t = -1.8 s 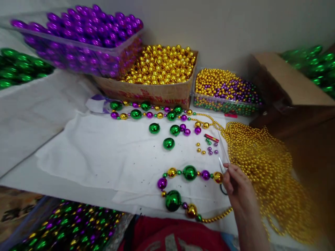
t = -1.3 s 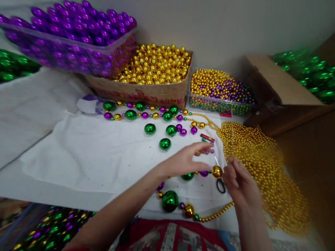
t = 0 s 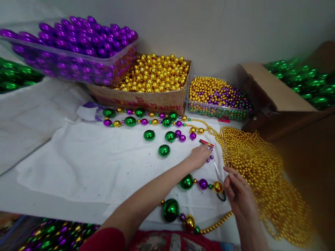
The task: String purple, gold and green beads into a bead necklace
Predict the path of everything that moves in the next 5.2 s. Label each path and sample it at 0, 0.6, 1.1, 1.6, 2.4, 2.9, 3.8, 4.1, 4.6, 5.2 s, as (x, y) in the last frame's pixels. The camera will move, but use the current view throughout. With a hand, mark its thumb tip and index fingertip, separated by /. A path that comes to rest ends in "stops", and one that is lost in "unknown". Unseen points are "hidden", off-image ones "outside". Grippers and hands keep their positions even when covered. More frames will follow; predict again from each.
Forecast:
purple, gold and green bead necklace: (171, 210) (171, 210) (171, 210) (171, 210) (166, 214) (161, 219) (139, 201) (139, 197) stops
long beading needle: (223, 160) (205, 169) (204, 171) (201, 165) (205, 154) (201, 154) (194, 152) (195, 151) (193, 156) (173, 170)
small purple bead: (197, 152) (188, 148) (188, 147) (195, 153) (205, 163) (197, 169) (186, 178) stops
large green bead: (164, 151) (164, 151) (164, 151) (164, 151) (164, 151) (164, 151) (164, 151) (164, 151) (158, 148) (157, 147)
left hand: (209, 157)/(212, 158) (187, 148)/(189, 145) (186, 148)/(187, 145) (196, 155)/(194, 148) (203, 165)/(206, 153) (194, 178)/(196, 181) (167, 181)/(163, 180) (159, 153)/(157, 155) (157, 144)/(160, 145) (149, 144)/(157, 145)
right hand: (229, 174)/(225, 169) (215, 184)/(209, 177) (216, 189)/(209, 181) (207, 178)/(204, 175) (212, 156)/(210, 157) (231, 144)/(233, 144) (198, 169)/(199, 165) (200, 171)/(198, 167) (197, 174)/(196, 172) (186, 187)/(186, 191)

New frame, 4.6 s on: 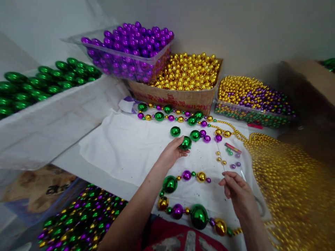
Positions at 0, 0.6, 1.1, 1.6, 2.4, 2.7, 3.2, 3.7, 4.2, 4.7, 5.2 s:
long beading needle: (221, 157) (201, 167) (201, 166) (206, 168) (208, 161) (197, 147) (196, 147) (203, 145) (204, 148) (225, 145) (226, 142)
large green bead: (185, 143) (183, 142) (187, 144) (194, 149) (203, 156) (201, 152) (202, 157) (205, 160) (204, 163) (211, 164) (209, 169)
left hand: (186, 139)/(187, 140) (178, 138)/(185, 140) (182, 141)/(188, 141) (189, 152)/(194, 140) (201, 152)/(204, 146) (199, 147)/(202, 144) (200, 147)/(204, 148) (207, 151)/(211, 149) (205, 151)/(210, 147) (215, 167)/(215, 152) (214, 171)/(217, 164)
right hand: (225, 176)/(222, 174) (215, 187)/(213, 191) (214, 187)/(211, 190) (213, 182)/(210, 181) (211, 163)/(211, 165) (210, 168)/(211, 163) (211, 168)/(209, 165) (208, 158)/(207, 153) (202, 157)/(203, 154) (224, 148)/(225, 151) (227, 147)/(226, 153)

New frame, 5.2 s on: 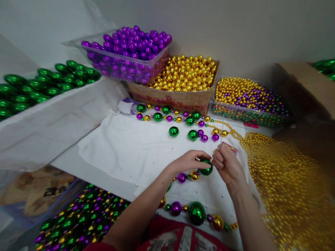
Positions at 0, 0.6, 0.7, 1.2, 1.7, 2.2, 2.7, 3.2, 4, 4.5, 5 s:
purple, gold and green bead necklace: (167, 185) (151, 185) (157, 202) (159, 189) (171, 195) (182, 199) (193, 201) (192, 204) stops
long beading needle: (221, 139) hidden hidden hidden hidden hidden hidden (233, 169) (211, 169) (212, 168) (220, 165)
large green bead: (206, 167) (194, 166) (195, 166) (192, 167) (202, 167) (202, 163) (198, 161) (194, 170) stops
small gold bead: (214, 152) (214, 152) (214, 152) (214, 152) (214, 152) (214, 152) (214, 152) (208, 149) (198, 145) (198, 145) (202, 136)
left hand: (210, 168)/(213, 161) (210, 178)/(209, 165) (210, 177)/(207, 165) (206, 180)/(202, 167) (203, 176)/(203, 170) (202, 168)/(203, 171) (201, 168)/(199, 170) (217, 153)/(219, 152) (197, 144)/(199, 142) (198, 145)/(199, 143) (202, 136)/(206, 134)
right hand: (222, 144)/(221, 150) (237, 150)/(235, 150) (243, 149)/(241, 151) (235, 159)/(234, 155) (263, 162)/(263, 157) (275, 163)/(273, 161) (269, 165)/(265, 163) (234, 180)/(231, 178) (220, 183)/(217, 184) (219, 182)/(216, 182) (227, 178)/(224, 176)

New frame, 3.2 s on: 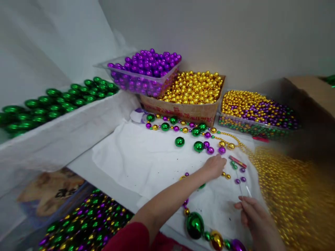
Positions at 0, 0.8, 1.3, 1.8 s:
long beading needle: (240, 186) (216, 184) (217, 183) (225, 181)
small gold bead: (213, 162) (202, 156) (203, 157) (207, 148)
left hand: (222, 166)/(224, 166) (201, 155)/(204, 154) (202, 157)/(204, 155) (207, 149)/(210, 147)
right hand: (241, 199)/(238, 196) (225, 201)/(222, 201) (224, 200)/(221, 199) (232, 196)/(229, 193)

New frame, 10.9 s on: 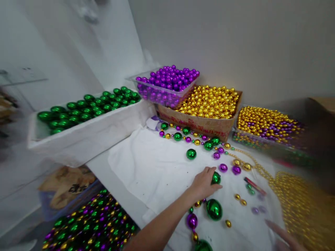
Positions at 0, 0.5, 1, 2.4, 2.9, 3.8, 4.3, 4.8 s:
long beading needle: hidden hidden hidden (245, 216) (241, 208) (234, 176) (247, 180) (255, 198)
medium purple bead: (223, 168) (223, 168) (223, 168) (222, 162) (227, 170) (244, 207) (241, 227) (237, 231)
left hand: (222, 188)/(217, 168) (218, 188)/(215, 168) (217, 174)/(214, 162) (220, 158)/(223, 161) (225, 168)/(230, 165) (250, 197)/(255, 203) (255, 195)/(271, 204) (258, 199)/(269, 209)

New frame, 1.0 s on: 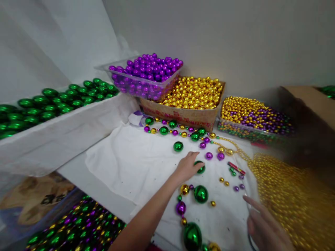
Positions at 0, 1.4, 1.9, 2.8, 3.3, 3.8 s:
long beading needle: hidden (226, 197) (222, 190) (216, 163) (226, 165) (233, 180)
medium purple bead: (209, 156) (205, 152) (210, 158) (224, 189) (221, 207) (218, 211)
left hand: (202, 163)/(199, 153) (203, 148)/(206, 151) (208, 157)/(213, 153) (229, 180)/(234, 184) (233, 177)/(245, 182) (236, 180)/(245, 187)
right hand: (249, 208)/(242, 199) (231, 210)/(223, 200) (229, 208)/(222, 198) (233, 204)/(234, 190) (234, 204)/(229, 200) (238, 212)/(235, 211)

